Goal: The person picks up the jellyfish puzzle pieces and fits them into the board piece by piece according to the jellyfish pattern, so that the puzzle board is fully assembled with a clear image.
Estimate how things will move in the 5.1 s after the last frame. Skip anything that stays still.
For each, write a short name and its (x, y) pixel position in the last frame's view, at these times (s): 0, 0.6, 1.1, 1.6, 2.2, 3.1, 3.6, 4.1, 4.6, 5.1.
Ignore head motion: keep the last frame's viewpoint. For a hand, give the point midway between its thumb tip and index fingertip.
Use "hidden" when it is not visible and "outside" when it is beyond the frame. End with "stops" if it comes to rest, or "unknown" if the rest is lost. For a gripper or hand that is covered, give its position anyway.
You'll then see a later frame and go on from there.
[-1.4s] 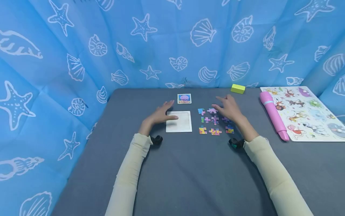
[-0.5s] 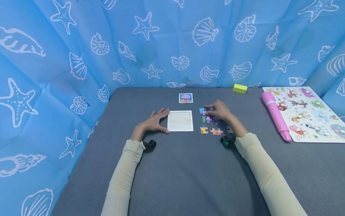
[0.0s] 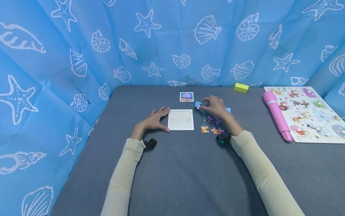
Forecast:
blue and pink corner puzzle piece: (198, 105) (175, 113) stops
pink jellyfish head edge puzzle piece: (215, 110) (215, 110) (215, 110) (215, 110) (215, 110) (215, 110) (214, 110) (201, 106) (180, 113) (179, 113)
right hand: (203, 106) (180, 113) (179, 113) (192, 104) (218, 107) (220, 109) (219, 110) (205, 107) (185, 113) (184, 114)

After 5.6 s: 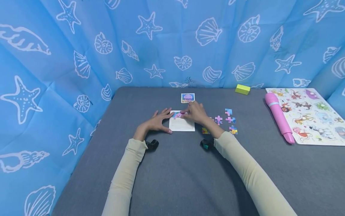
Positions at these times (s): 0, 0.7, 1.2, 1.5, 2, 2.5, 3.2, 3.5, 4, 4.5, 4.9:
light blue corner puzzle piece with pink patch: (229, 112) (229, 112) (229, 112) (228, 112) (228, 112) (229, 112) (211, 106) (193, 112) (190, 115) stops
right hand: (185, 115) (184, 115) (191, 111) (215, 104) (234, 111) (235, 111) (217, 107) (198, 113) (193, 114) (191, 116) (196, 112)

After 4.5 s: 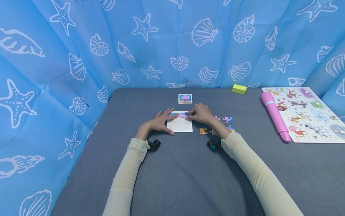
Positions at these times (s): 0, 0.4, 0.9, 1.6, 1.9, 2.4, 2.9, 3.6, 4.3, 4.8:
green and pink edge puzzle piece: (206, 120) (206, 120) (206, 120) (206, 120) (202, 117) (177, 121) (173, 121) stops
left hand: (180, 123) (178, 121) (173, 123) stops
right hand: (189, 116) (193, 113) (210, 115) (211, 120) (207, 118) (183, 120) (178, 121) stops

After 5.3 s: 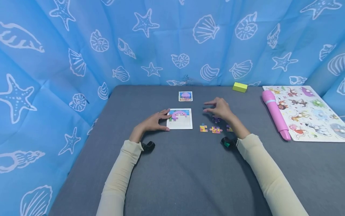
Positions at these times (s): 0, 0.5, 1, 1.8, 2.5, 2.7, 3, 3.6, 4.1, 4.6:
pink cross-shaped puzzle piece: (216, 119) (216, 119) (217, 118) (196, 110) (181, 117) stops
right hand: (207, 108) (221, 116) (222, 118) (203, 111) (187, 117) (186, 118) (183, 117) (183, 118) (216, 114) (228, 118)

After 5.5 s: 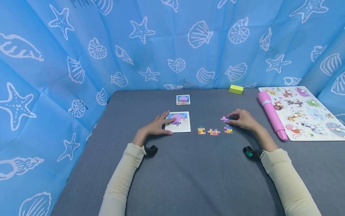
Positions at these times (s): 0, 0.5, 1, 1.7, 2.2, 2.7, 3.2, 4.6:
pink and blue edge puzzle piece: (225, 119) (225, 119) (219, 115) (184, 121) stops
yellow and orange corner puzzle piece: (201, 131) (201, 131) (201, 131) (201, 131) (201, 131) (201, 131) (201, 131) (191, 127)
right hand: (231, 120) (234, 121) (226, 118) (191, 121) (187, 121) (188, 121) (206, 129) (196, 129)

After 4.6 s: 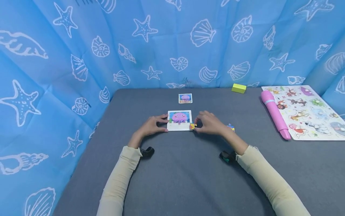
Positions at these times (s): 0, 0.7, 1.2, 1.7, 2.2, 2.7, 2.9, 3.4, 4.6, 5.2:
yellow and orange corner puzzle piece: (193, 126) (173, 126) stops
orange and pink edge puzzle piece: (216, 130) (216, 130) (216, 130) (216, 130) (216, 130) (216, 130) (215, 129) (193, 122) (178, 125) (178, 125)
right hand: (198, 127) (177, 125) (176, 125) (183, 120) (218, 126) (222, 130) (222, 130) (200, 122) (182, 124) (182, 126)

